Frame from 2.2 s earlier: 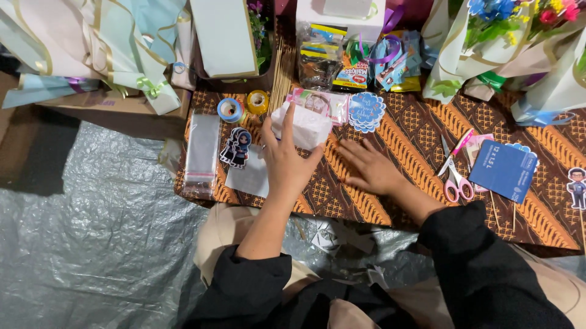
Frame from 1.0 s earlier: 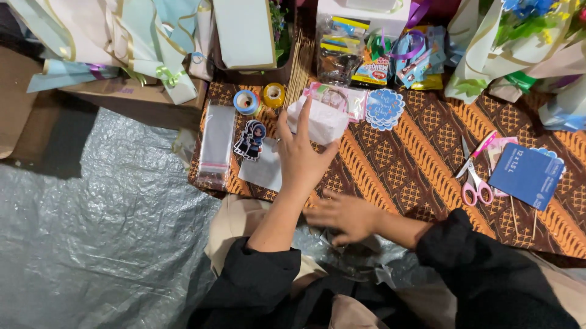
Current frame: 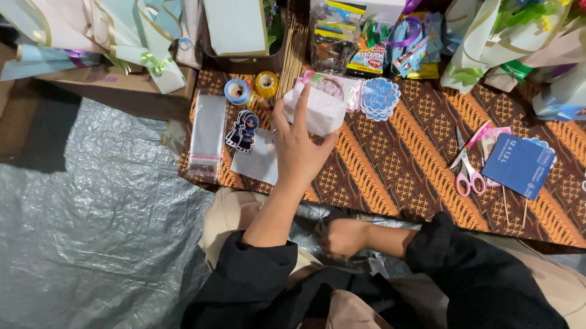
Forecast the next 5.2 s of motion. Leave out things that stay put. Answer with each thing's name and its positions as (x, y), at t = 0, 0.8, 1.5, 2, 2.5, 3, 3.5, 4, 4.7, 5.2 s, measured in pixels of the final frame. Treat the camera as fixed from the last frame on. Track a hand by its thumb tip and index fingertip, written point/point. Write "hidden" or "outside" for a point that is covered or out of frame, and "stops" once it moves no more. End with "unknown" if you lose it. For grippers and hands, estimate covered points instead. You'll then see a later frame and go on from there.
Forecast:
white foam block: (316, 110) (323, 115) (325, 120) (325, 120) (328, 122) (321, 124) (365, 158) (405, 173) (401, 174) (400, 181)
left hand: (336, 130)/(308, 84) (339, 139)/(315, 93) (341, 144)/(318, 96) (340, 144)/(318, 96) (343, 147)/(321, 99) (337, 148)/(313, 99) (363, 182)/(372, 129) (381, 189)/(417, 148) (414, 202)/(397, 144) (405, 212)/(405, 154)
right hand: (328, 252)/(341, 250) (371, 225)/(367, 189) (373, 278)/(362, 271) (394, 235)/(396, 221) (333, 237)/(327, 207) (442, 246)/(449, 247) (443, 233)/(435, 216) (433, 174)/(440, 143) (417, 178)/(414, 157) (425, 174)/(427, 167)

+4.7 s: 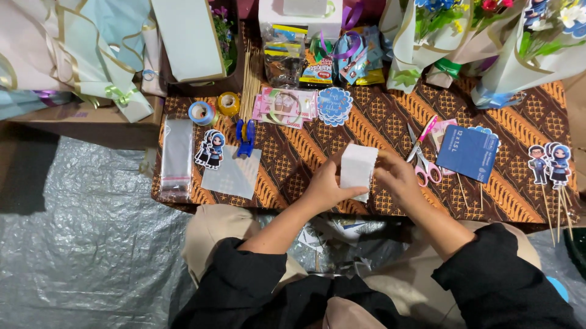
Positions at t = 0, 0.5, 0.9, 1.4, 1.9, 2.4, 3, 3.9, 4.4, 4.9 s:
white foam block: (357, 170) (356, 176) (356, 174) (328, 156) (354, 179) (350, 177) (348, 177) (360, 171) (361, 159) (365, 173)
blue cardboard piece: (467, 154) (467, 154) (467, 154) (467, 154) (467, 154) (467, 154) (472, 149) (417, 179) (373, 186) (374, 191)
left hand: (370, 193)/(350, 144) (364, 203)/(358, 152) (356, 195)/(350, 154) (339, 171)/(319, 141) (358, 206)/(350, 159) (360, 187)/(343, 151) (356, 185)/(332, 151) (355, 183)/(352, 142) (358, 189)/(356, 145) (363, 216)/(357, 155)
right hand: (370, 172)/(367, 154) (377, 168)/(378, 161) (375, 169)/(377, 163) (360, 234)/(358, 232) (364, 191)/(363, 160) (370, 179)/(365, 168) (477, 157)/(509, 154) (438, 181)/(433, 163) (388, 187)/(392, 183) (388, 190)/(394, 183)

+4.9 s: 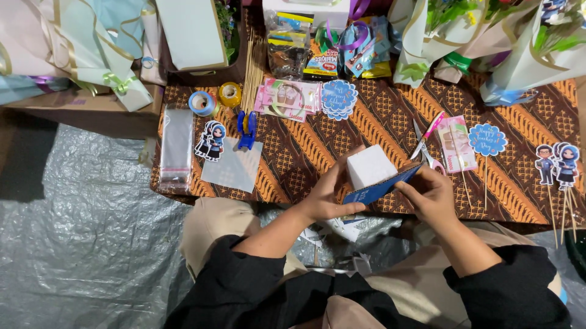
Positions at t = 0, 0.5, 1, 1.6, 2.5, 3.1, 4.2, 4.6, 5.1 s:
white foam block: (371, 168) (368, 171) (364, 168) (369, 172) (367, 173) (373, 182) (375, 177) (381, 171) (362, 180)
blue cardboard piece: (381, 187) (378, 190) (377, 188) (383, 187) (383, 192) (384, 198) (388, 195) (393, 190) (383, 180)
left hand: (367, 212)/(364, 149) (360, 220)/(362, 151) (363, 214)/(358, 150) (374, 210)/(360, 154) (368, 207)/(349, 152) (376, 210)/(361, 163) (369, 196)/(363, 163) (376, 200)/(361, 137) (374, 206)/(374, 157)
right hand: (394, 186)/(400, 179) (395, 192)/(400, 183) (390, 188)/(398, 182) (398, 176)/(410, 175) (379, 201)/(389, 160) (379, 204)/(385, 174) (363, 198)/(382, 164) (376, 193)/(394, 157) (374, 193)/(379, 157)

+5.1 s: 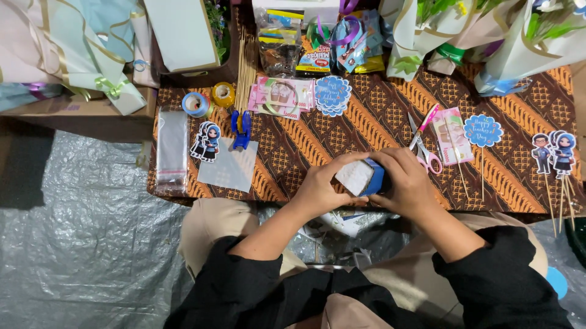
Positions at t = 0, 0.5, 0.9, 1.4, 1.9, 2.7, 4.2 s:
white foam block: (356, 177) (362, 183) (360, 178) (363, 181) (349, 166) (350, 173) (378, 178)
blue cardboard piece: (375, 177) (381, 181) (383, 180) (385, 178) (370, 169) (369, 172) (394, 195)
left hand: (368, 203)/(366, 155) (362, 199)/(369, 161) (352, 196)/(366, 150) (352, 195)/(369, 153) (357, 187)/(349, 141) (349, 185)/(350, 147) (365, 201)/(359, 158)
right hand: (369, 190)/(372, 154) (357, 199)/(379, 158) (356, 196)/(383, 157) (357, 197)/(382, 158) (365, 186)/(372, 143) (364, 192)/(366, 146) (387, 208)/(410, 156)

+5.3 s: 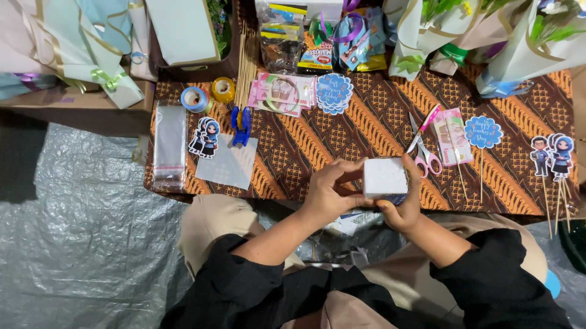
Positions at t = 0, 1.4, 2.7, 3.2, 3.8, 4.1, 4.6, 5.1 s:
white foam block: (385, 177) hidden (356, 172) (362, 170) (381, 182) (366, 208) (354, 194) (354, 164)
blue cardboard piece: (396, 198) (375, 159) (373, 173) (383, 174) (409, 184) (390, 204) (380, 198) (374, 173)
left hand: (372, 198)/(365, 164) (352, 180)/(347, 136) (355, 186)/(363, 141) (361, 185)/(360, 135) (348, 164)/(338, 118) (356, 227)/(374, 165) (350, 203)/(374, 169) (375, 197)/(361, 132)
right hand: (383, 204)/(409, 156) (388, 186)/(409, 135) (372, 176)/(369, 154) (365, 184)/(375, 150) (405, 180)/(384, 158) (389, 210)/(362, 192) (378, 213)/(369, 177) (364, 182)/(376, 148)

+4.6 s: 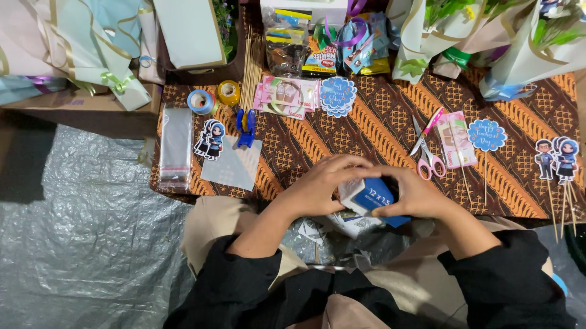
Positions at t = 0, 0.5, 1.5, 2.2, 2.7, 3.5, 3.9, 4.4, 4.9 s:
white foam block: (355, 197) (355, 167) (383, 206) (377, 185) (368, 183) (362, 184) stops
blue cardboard piece: (381, 201) (374, 176) (390, 226) (370, 203) (356, 165) (339, 187) (340, 190) hidden hidden
left hand: (351, 206)/(375, 172) (375, 199)/(362, 136) (357, 222)/(375, 229) (361, 218)/(374, 173) (366, 205)/(359, 160) (364, 198)/(358, 158) (360, 204)/(356, 165) (355, 198)/(356, 159) (351, 195)/(346, 169)
right hand: (379, 217)/(369, 181) (365, 186)/(376, 152) (399, 228)/(364, 193) (388, 207)/(378, 162) (376, 193)/(371, 174) (370, 194)/(371, 174) (369, 196)/(371, 173) (375, 187)/(360, 172) (374, 192)/(355, 177)

